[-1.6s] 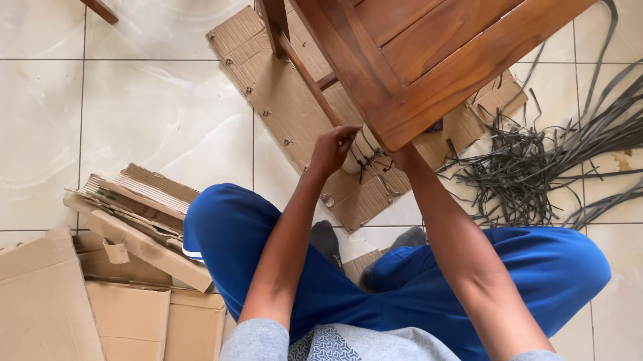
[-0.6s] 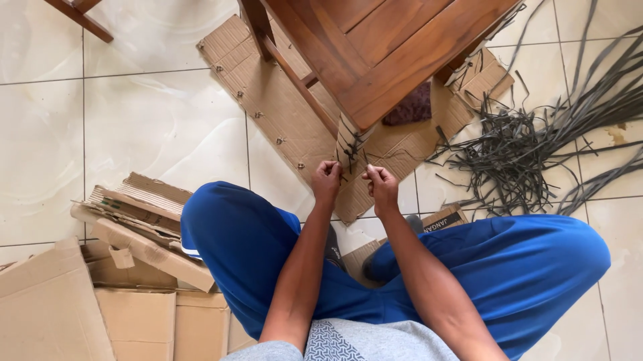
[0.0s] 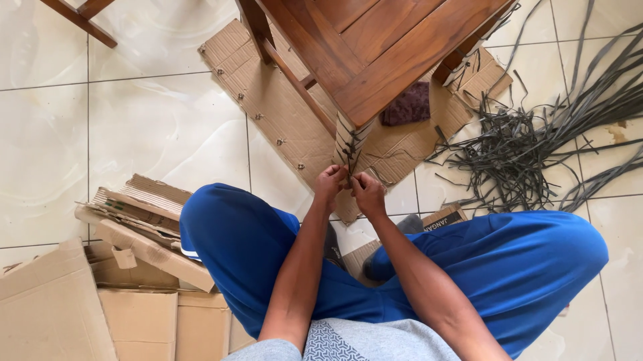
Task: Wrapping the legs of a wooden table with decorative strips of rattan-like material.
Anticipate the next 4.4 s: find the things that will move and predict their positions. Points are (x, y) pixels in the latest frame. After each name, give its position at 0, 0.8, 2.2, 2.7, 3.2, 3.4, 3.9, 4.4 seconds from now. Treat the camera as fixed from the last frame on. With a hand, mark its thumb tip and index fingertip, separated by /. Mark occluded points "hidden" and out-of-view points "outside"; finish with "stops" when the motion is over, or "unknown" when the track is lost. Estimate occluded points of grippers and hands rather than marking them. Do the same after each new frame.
left hand: (350, 166)/(348, 167) (350, 174)/(351, 173) (338, 158)/(340, 163) (336, 158)/(341, 161) (341, 170)/(341, 166) (340, 170)/(340, 168) (332, 163)/(332, 162) (333, 166)/(332, 165)
right hand: (348, 180)/(347, 183) (352, 168)/(352, 165) (351, 168)/(348, 167) (350, 169)/(351, 166) (348, 174)/(345, 169) (351, 173)/(350, 168) (358, 167)/(357, 164) (355, 177)/(355, 173)

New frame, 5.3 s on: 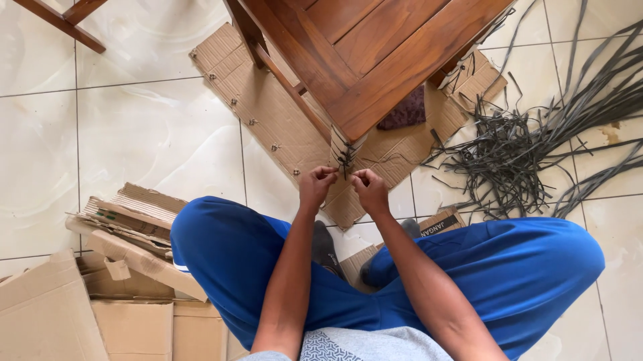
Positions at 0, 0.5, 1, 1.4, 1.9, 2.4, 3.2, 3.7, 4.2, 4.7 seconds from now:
right hand: (352, 179)/(353, 179) (347, 180)/(347, 173) stops

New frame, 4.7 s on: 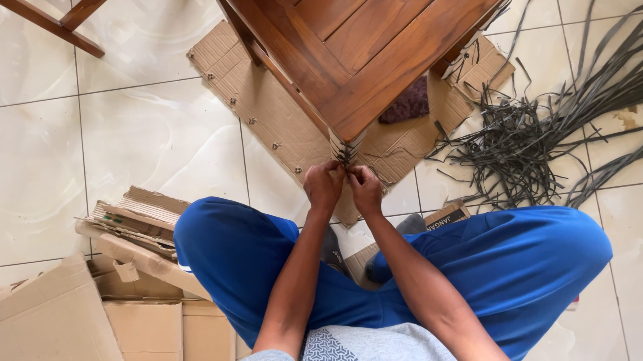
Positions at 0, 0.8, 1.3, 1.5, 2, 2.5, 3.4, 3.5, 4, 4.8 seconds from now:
left hand: (339, 168)/(338, 166) (342, 168)/(340, 166) (340, 165)/(339, 165) (340, 164)/(338, 164) (340, 166)/(339, 164) (339, 167)/(338, 164) (382, 204)/(378, 201) (384, 208)/(381, 205) (391, 214)/(389, 212) (392, 216)/(388, 213)
right hand: (349, 176)/(348, 172) (348, 182)/(348, 181) (347, 180)/(348, 180) (345, 181)/(346, 181) (345, 181)/(346, 182) (347, 180)/(347, 179) (411, 192)/(411, 189) (425, 192)/(426, 188) (457, 206)/(462, 202) (467, 194)/(474, 185)

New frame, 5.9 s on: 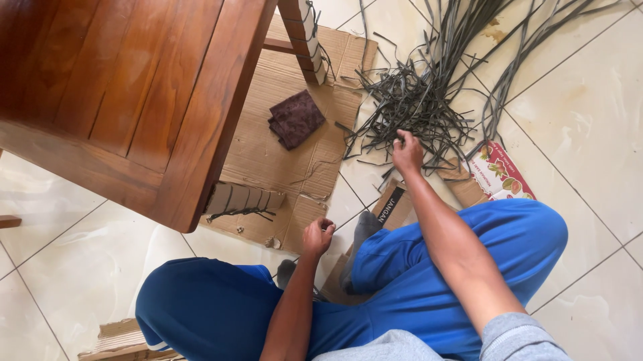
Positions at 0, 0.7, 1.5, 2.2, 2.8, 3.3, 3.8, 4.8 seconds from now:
thin black strip: (398, 137) (348, 180) (331, 211) (322, 199) (319, 210) (264, 195) (269, 205) (270, 197)
left hand: (333, 227)/(332, 225) (324, 211)/(324, 211) (332, 223)/(334, 224) (306, 224)/(308, 222) (317, 220)/(318, 215) (255, 215)/(246, 201) (267, 213)/(260, 192) (261, 214)/(263, 214)
right hand: (396, 141)/(398, 132) (345, 179)/(345, 181) (333, 185)/(328, 189) (395, 161)/(385, 162) (322, 184)/(316, 183) (283, 184)/(273, 177) (278, 185)/(278, 186) (282, 193)/(282, 194)

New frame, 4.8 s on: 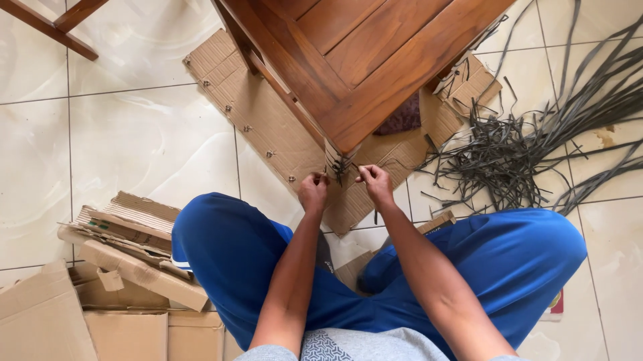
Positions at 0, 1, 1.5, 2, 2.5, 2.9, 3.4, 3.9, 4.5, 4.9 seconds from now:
thin black strip: (344, 165) (338, 192) (340, 191) (339, 189) (338, 188) (338, 188) (336, 190) (336, 185) (334, 182) (335, 187)
left hand: (325, 175)/(325, 177) (339, 188)/(337, 191) (339, 192)/(336, 195) (340, 198)/(339, 194) (335, 196)/(335, 190) (333, 192)/(335, 189) (331, 192)/(331, 192) (331, 178)/(335, 184) (330, 178)/(336, 185) (328, 195)/(332, 191)
right hand: (361, 169)/(358, 170) (342, 207)/(341, 208) (349, 190)/(348, 186) (339, 187)/(344, 186) (343, 185)/(346, 185) (342, 192)/(346, 197) (341, 196)/(341, 195) (340, 191)/(340, 193) stops

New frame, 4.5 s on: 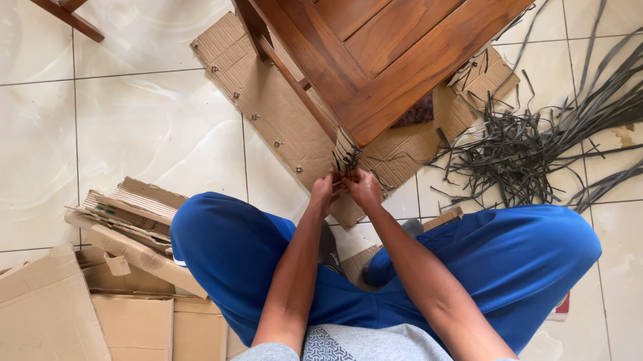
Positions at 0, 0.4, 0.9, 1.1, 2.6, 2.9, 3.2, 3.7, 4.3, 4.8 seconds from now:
left hand: (335, 168)/(341, 176) (333, 186)/(337, 182) (329, 177)/(324, 180) (325, 173)/(322, 177) (340, 176)/(339, 179) (343, 172)/(341, 173) stops
right hand: (346, 180)/(348, 178) (347, 183)/(349, 181) (359, 176)/(359, 172) (361, 173)/(361, 171) (348, 180)/(349, 178) (349, 181)/(348, 178) (351, 179)/(348, 179) (351, 175)/(352, 171) (348, 179)/(346, 175) (347, 180)/(346, 176)

